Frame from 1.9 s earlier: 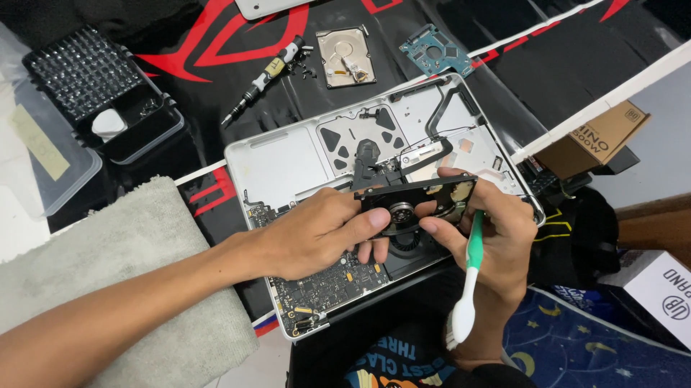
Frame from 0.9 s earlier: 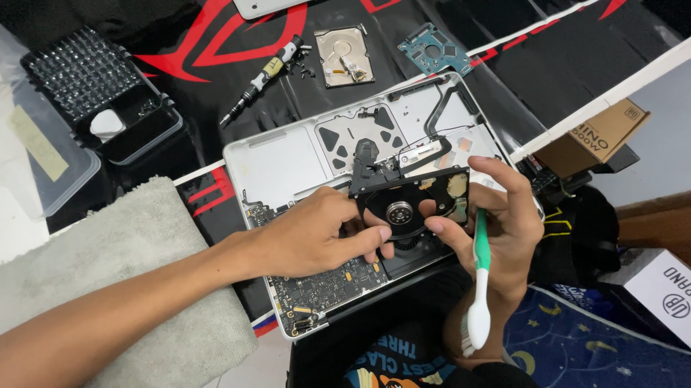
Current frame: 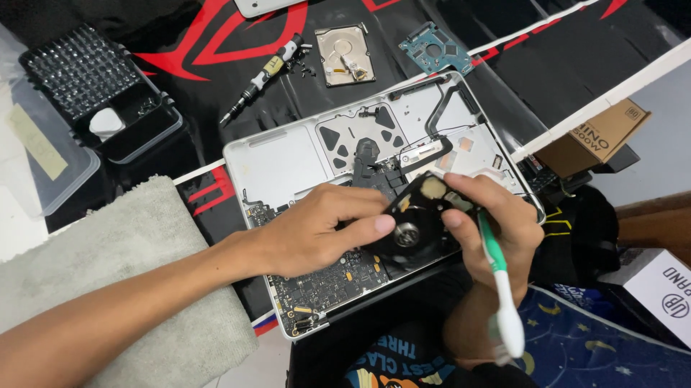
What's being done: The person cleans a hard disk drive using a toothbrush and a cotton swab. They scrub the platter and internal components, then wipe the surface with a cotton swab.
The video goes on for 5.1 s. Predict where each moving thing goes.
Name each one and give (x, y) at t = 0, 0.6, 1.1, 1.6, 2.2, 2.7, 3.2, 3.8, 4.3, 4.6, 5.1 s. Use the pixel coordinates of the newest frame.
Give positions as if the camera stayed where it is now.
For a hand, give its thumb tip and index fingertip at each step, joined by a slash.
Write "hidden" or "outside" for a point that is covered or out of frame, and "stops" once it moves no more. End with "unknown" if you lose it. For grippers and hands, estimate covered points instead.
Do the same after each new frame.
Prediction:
opened black hard disk drive: (417, 221) (415, 203) (413, 204) (413, 203) (410, 202) stops
green and white toothbrush: (501, 279) (465, 283) (459, 281) (457, 280) (452, 278) stops
left hand: (391, 220)/(354, 242) (386, 211)/(364, 215) (378, 196)/(363, 215) (380, 198)/(363, 216) (383, 201)/(365, 212) (385, 203)/(375, 213) (386, 204)/(375, 213) (387, 203)/(390, 202) (387, 201)/(394, 199) (387, 201)/(400, 190) (386, 201)/(401, 191)
right hand: (447, 215)/(453, 178) (417, 268)/(468, 153) (408, 253)/(464, 152) (408, 250)/(459, 151) (406, 247)/(453, 148) (404, 245)/(452, 150) stops

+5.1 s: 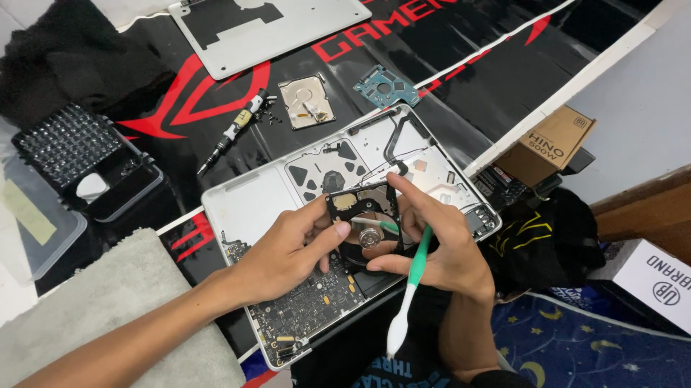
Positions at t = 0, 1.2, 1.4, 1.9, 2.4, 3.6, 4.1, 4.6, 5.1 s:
left hand: (345, 226)/(361, 215) (344, 224)/(359, 211) (344, 224)/(358, 213) (343, 225)/(358, 215) (340, 220)/(350, 229) (341, 221)/(357, 217) (341, 221)/(358, 216) (341, 222)/(357, 216) (342, 224)/(352, 220)

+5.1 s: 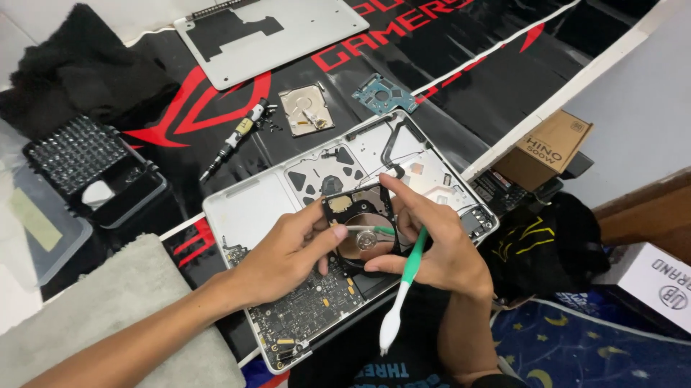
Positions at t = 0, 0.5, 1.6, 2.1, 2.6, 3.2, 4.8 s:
opened black hard disk drive: (362, 227) (360, 228) (361, 229) (360, 232) (357, 237) (358, 242) (366, 241)
green and white toothbrush: (404, 287) (400, 288) (404, 291) (513, 116) (444, 98) (446, 107) (446, 107)
black and white precision screwdriver: (234, 139) (234, 139) (234, 139) (234, 139) (234, 139) (231, 147) (400, 225)
left hand: (343, 228)/(353, 225) (338, 225)/(347, 232) (345, 236)/(349, 233) (345, 235)/(341, 240) (348, 239)/(320, 247) (351, 252)/(321, 254) (361, 257)/(340, 256)
right hand: (367, 266)/(384, 177) (367, 272)/(382, 177) (369, 274)/(388, 180) (473, 135)/(502, 103) (450, 96)/(446, 76) (242, 131)/(233, 139) (444, 238)/(400, 227)

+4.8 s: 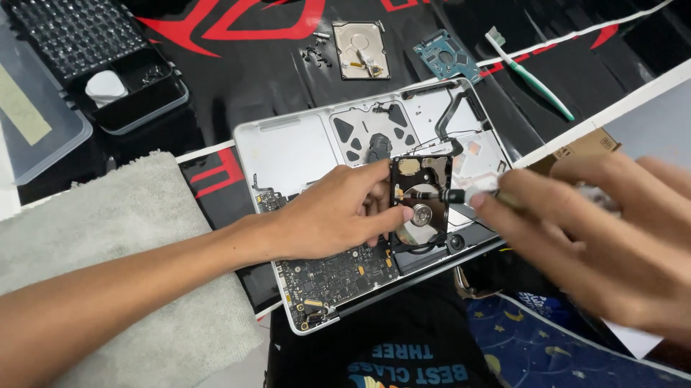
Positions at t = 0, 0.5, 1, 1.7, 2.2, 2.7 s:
black and white precision screwdriver: (491, 192) (480, 204) (468, 217) (545, 207) (493, 259) (445, 224)
left hand: (412, 219)/(385, 214) (410, 216)/(388, 213) (408, 216)/(389, 213) (413, 215)/(389, 214) (412, 214)/(386, 208) (413, 211)/(416, 196)

